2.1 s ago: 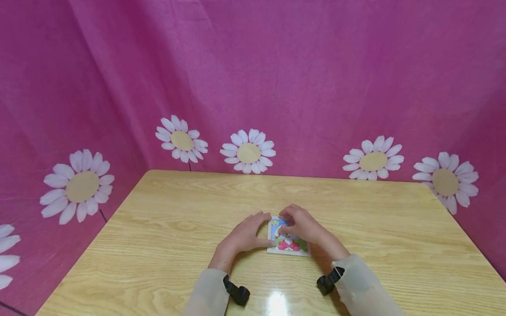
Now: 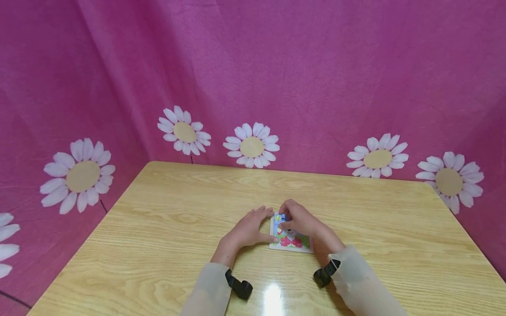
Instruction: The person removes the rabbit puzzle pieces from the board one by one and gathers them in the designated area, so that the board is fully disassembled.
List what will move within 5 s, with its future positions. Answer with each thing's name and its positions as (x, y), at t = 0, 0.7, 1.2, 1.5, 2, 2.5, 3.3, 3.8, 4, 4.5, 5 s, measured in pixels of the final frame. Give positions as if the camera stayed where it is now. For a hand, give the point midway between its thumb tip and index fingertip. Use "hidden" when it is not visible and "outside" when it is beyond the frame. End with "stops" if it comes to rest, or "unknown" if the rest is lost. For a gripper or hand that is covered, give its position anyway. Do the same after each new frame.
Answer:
blue puzzle piece with yellow sun: (277, 219) (279, 217) (281, 218) (287, 217) (299, 219) (308, 221) (321, 223) (322, 223) (322, 223) (321, 224) (321, 228)
right hand: (282, 217) (283, 214) (287, 213) (292, 213) (304, 214) (313, 215) (325, 218) (326, 218) (325, 218) (324, 218) (311, 216)

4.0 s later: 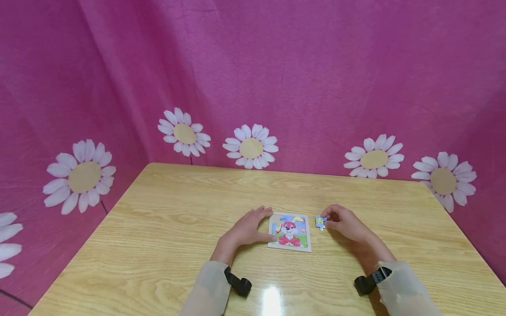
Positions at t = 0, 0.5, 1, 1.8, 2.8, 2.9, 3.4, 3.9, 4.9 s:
right hand: (323, 218) (322, 217) (310, 215) (291, 216) (285, 217) (285, 217) (285, 216) (286, 216) (290, 213)

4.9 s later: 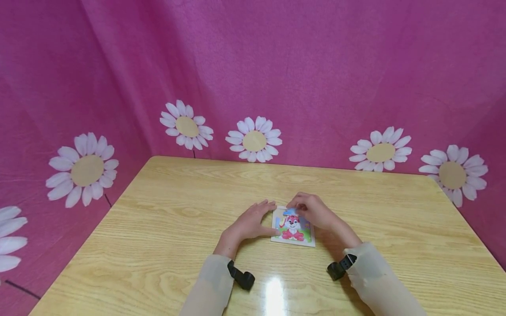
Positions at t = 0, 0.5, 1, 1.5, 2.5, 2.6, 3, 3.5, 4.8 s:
blue puzzle piece with red rabbit head top: (291, 213) (295, 212) (303, 213) (316, 214) (339, 217) (341, 218) (342, 218) (342, 218) hidden
right hand: (293, 208) (296, 205) (305, 205) (317, 207) (340, 211) (342, 211) (343, 212) (342, 212) (310, 213)

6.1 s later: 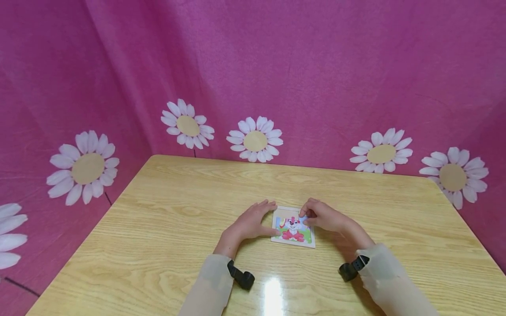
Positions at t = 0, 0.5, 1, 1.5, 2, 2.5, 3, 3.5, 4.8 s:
blue puzzle piece with pale yellow patch: (304, 217) (305, 216) (304, 215) (304, 215) (305, 215) (311, 214) (321, 216) (331, 217) (361, 221)
right hand: (303, 217) (303, 215) (303, 213) (304, 212) (307, 207) (313, 207) (322, 207) (332, 209) (361, 213)

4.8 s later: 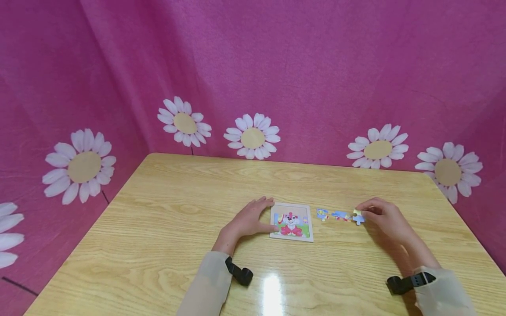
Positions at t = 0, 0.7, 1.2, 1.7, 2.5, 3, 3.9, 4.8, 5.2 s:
blue puzzle piece with rabbit ear: (278, 218) (278, 218) (278, 218) (278, 218) (278, 218) (278, 218) (279, 218) (281, 215) (289, 217)
right hand: (358, 209) (359, 208) (357, 210) (351, 207) (304, 209) (286, 214) (285, 214) (288, 211) (296, 212)

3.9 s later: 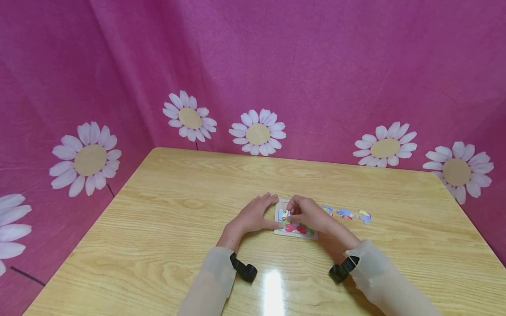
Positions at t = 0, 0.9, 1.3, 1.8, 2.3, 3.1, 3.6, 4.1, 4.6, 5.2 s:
blue puzzle piece with rabbit ear: (284, 215) (285, 213) (293, 215) (307, 218) (320, 220) (329, 224) stops
right hand: (290, 212) (293, 208) (300, 210) (314, 212) (327, 215) (334, 219) (334, 219) (333, 219) (332, 219) (321, 216)

